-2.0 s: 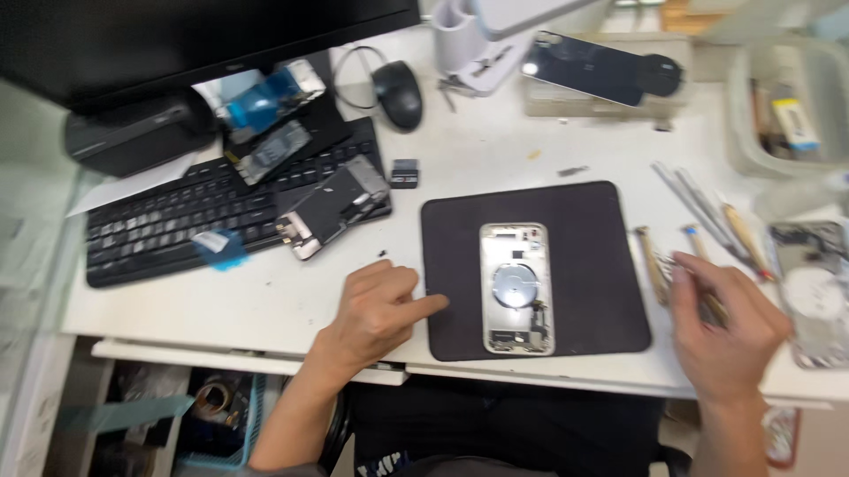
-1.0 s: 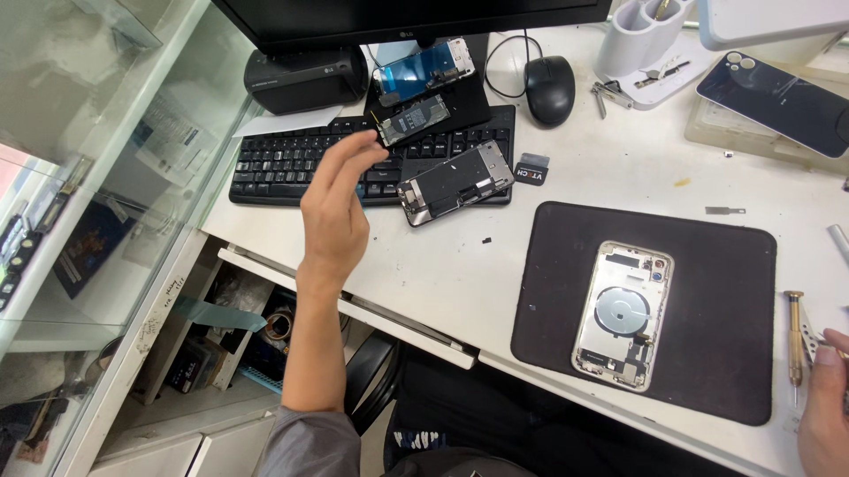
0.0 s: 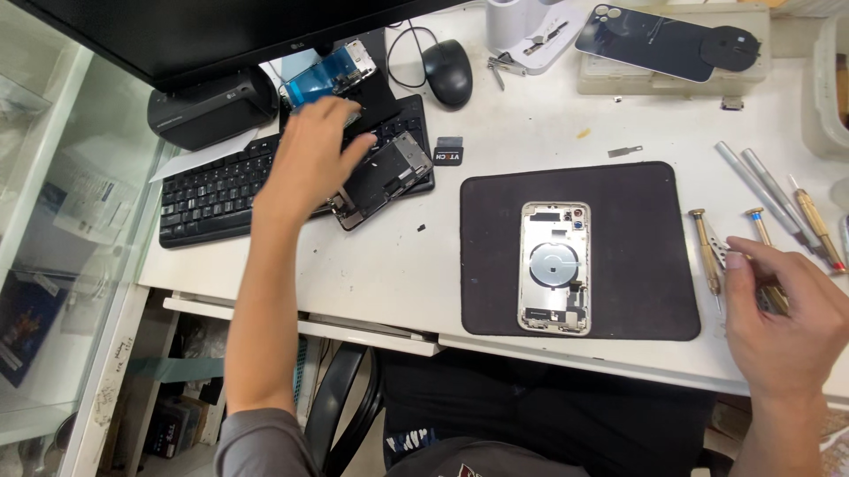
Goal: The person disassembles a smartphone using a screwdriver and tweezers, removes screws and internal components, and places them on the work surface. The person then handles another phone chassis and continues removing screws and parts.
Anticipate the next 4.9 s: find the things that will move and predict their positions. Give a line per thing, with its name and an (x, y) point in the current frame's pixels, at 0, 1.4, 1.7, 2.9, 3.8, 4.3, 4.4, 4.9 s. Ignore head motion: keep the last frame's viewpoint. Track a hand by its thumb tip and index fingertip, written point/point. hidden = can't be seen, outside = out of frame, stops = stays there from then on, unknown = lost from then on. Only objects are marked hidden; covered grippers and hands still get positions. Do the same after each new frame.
phone chassis with silver charging coil: (554, 268) (553, 288) (552, 297) (240, 191) (248, 198) stops
phone chassis with round cutout: hidden outside outside hidden (557, 294) (562, 295) (564, 295) (551, 284)
left hand: (367, 140)/(351, 106) (607, 334)/(543, 248) (578, 344)/(531, 251) (255, 223)/(220, 194) (317, 241)/(290, 195) (383, 268)/(382, 246) (408, 280)/(408, 256) (511, 332)/(517, 246)
right hand: (738, 261)/(738, 247) (845, 384)/outside outside unknown

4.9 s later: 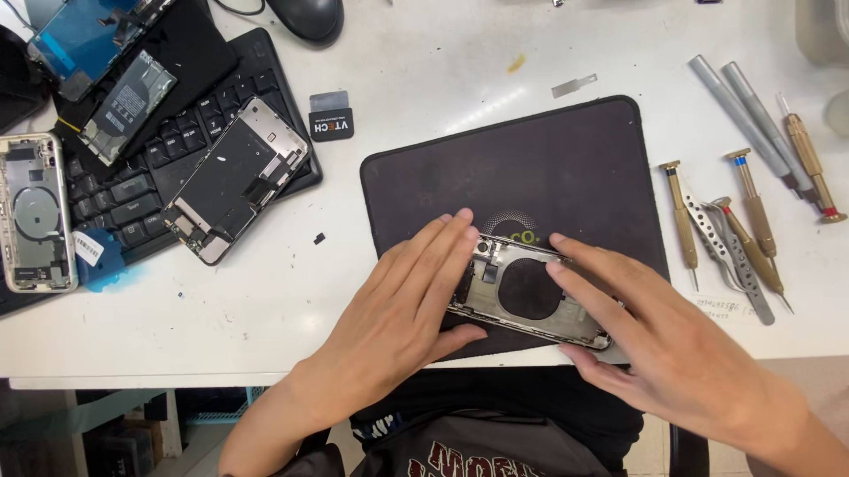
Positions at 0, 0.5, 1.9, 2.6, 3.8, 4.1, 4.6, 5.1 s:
phone chassis with round cutout: (531, 290) (538, 295) (553, 302) (549, 306) (545, 302) (538, 292) (526, 288) (555, 282)
gold screwdriver with black band: (682, 219) (682, 219) (660, 179) outside outside (724, 165) (587, 275) (542, 328)
left hand: (481, 337)/(470, 232) (492, 343)/(479, 254) (490, 349)/(481, 250) (488, 357)/(475, 257) (486, 354)/(468, 250) (483, 346)/(461, 238) (475, 340)/(460, 245) (472, 333)/(464, 244)
right hand: (565, 357)/(553, 261) (771, 263)/(784, 263) (663, 190)/(684, 195) (548, 13)/outside outside (683, 145)/(643, 196) (574, 277)/(553, 266) (510, 333)/(518, 273)

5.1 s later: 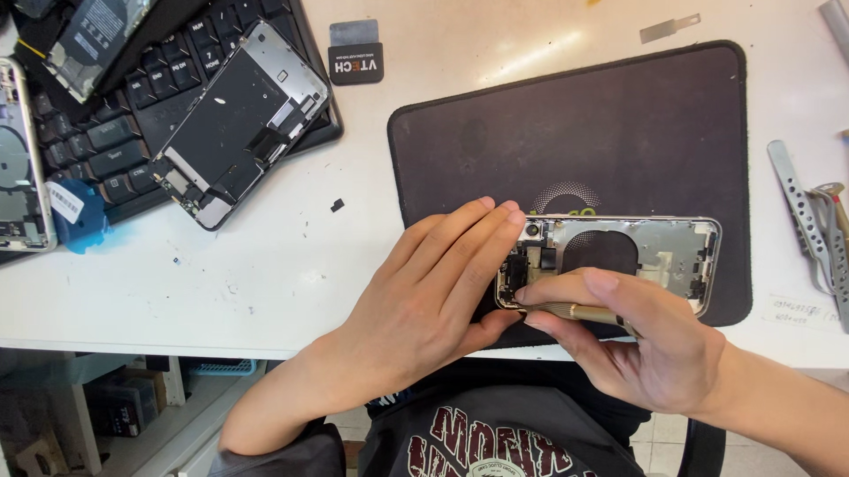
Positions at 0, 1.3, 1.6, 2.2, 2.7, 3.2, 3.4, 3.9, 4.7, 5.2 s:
phone chassis with round cutout: (605, 262) (603, 264) (604, 264) (607, 260) (600, 282) (600, 282) (600, 282) (609, 247) (609, 251) (607, 260)
gold screwdriver with black band: (584, 313) hidden hidden hidden (611, 158) (641, 145) (647, 203) (587, 286) (587, 303) (551, 315)
left hand: (504, 316)/(512, 216) (492, 311)/(504, 223) (499, 330)/(501, 228) (500, 350)/(514, 218) (513, 211)/(505, 188) (462, 177)/(467, 146) (453, 240)/(462, 171) (488, 333)/(529, 214) (500, 329)/(530, 214) (499, 340)/(523, 216)
right hand: (547, 318)/(581, 260) (523, 386)/(496, 336) (528, 380)/(483, 312) (561, 357)/(515, 287) (584, 178)/(591, 80) (611, 167)/(640, 49) (613, 229)/(643, 125) (542, 306)/(526, 265) (544, 329)/(516, 289) (534, 403)/(519, 352)

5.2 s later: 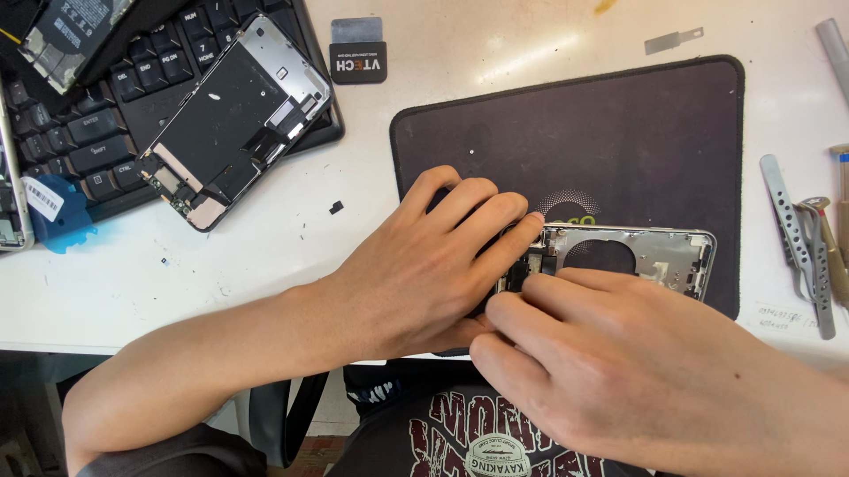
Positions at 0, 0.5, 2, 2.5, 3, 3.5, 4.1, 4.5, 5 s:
phone chassis with round cutout: (605, 266) (604, 267) (597, 303) stops
gold screwdriver with black band: (553, 322) (521, 330) (683, 158) (710, 172) (707, 180) (681, 215) (687, 208) (690, 207) (640, 287)
left hand: (495, 341)/(526, 220) (494, 338)/(530, 230) (459, 159)/(466, 148) (443, 161)/(460, 141) (441, 169)/(458, 140) (443, 186)/(446, 155) (453, 154)/(445, 150) (447, 148)/(443, 143) (486, 319)/(524, 224)
right hand: (531, 406)/(517, 355) (545, 378)/(481, 313) (637, 159)/(713, 48) (658, 171)/(748, 63) (655, 181)/(745, 76) (640, 204)/(728, 119) (642, 197)/(731, 110) (644, 194)/(735, 105) (598, 294)/(644, 219)

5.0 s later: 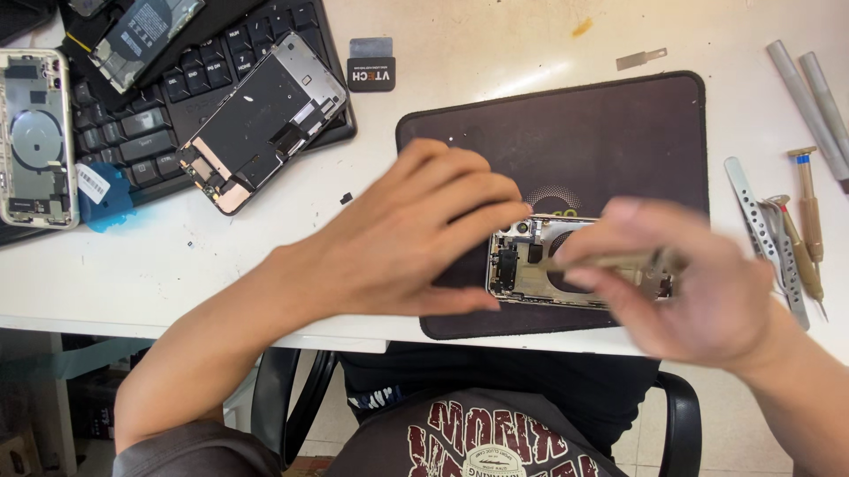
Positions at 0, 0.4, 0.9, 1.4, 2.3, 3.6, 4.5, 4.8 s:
phone chassis with round cutout: (573, 261) (580, 254) (593, 256) (588, 257) (642, 239) (661, 229) (653, 234) (652, 234)
gold screwdriver with black band: (617, 261) (625, 258) (633, 255) (750, 238) (603, 281) (579, 248) (551, 252) (554, 251)
left hand: (484, 301)/(516, 210) (489, 317)/(536, 229) (493, 309)/(535, 222) (486, 318)/(540, 198) (499, 304)/(551, 196) (513, 293)/(553, 194) (506, 295)/(546, 199) (508, 295)/(545, 200)
right hand: (583, 274)/(615, 197) (530, 309)/(535, 278) (611, 290)/(632, 258) (708, 235)/(782, 144) (618, 294)/(630, 270) (589, 285)/(604, 258) (564, 284)/(573, 252) (569, 283)/(576, 250)

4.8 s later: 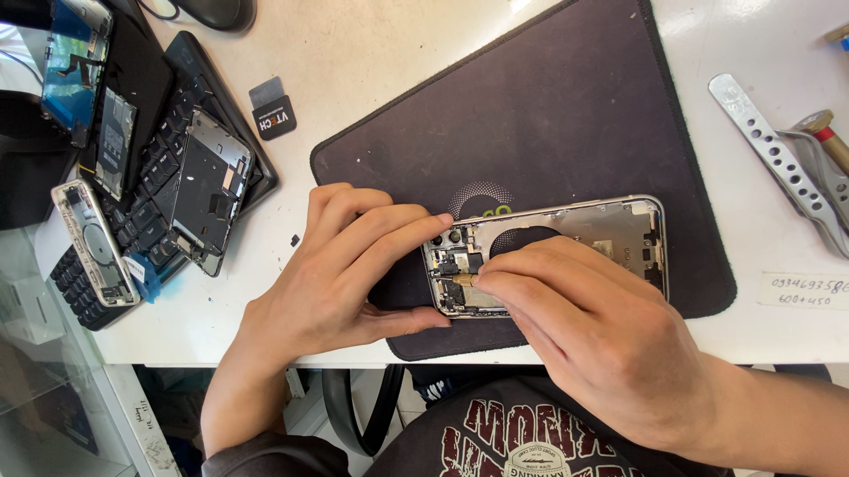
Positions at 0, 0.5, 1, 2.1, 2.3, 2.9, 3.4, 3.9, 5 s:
phone chassis with round cutout: (539, 257) (542, 256) (547, 256) (521, 277) (520, 280) (512, 279) (515, 279) (516, 284) (503, 291)
gold screwdriver with black band: (467, 280) (469, 280) (472, 280) (485, 291) (488, 291) (493, 289) (494, 292) (504, 294) (516, 295)
left hand: (447, 329)/(444, 222) (449, 327)/(446, 220) (447, 326)/(441, 223) (438, 339)/(427, 232) (437, 341)/(425, 232) (437, 342)/(421, 227) (438, 344)/(417, 220) (440, 312)/(423, 273) (351, 162)/(343, 130)
right hand: (507, 309)/(487, 277) (507, 309)/(491, 275) (515, 303)/(492, 266) (491, 309)/(488, 282) (493, 303)/(492, 280) (488, 307)/(485, 260) (503, 306)/(492, 278) (515, 304)/(514, 280) (527, 302)/(527, 277)

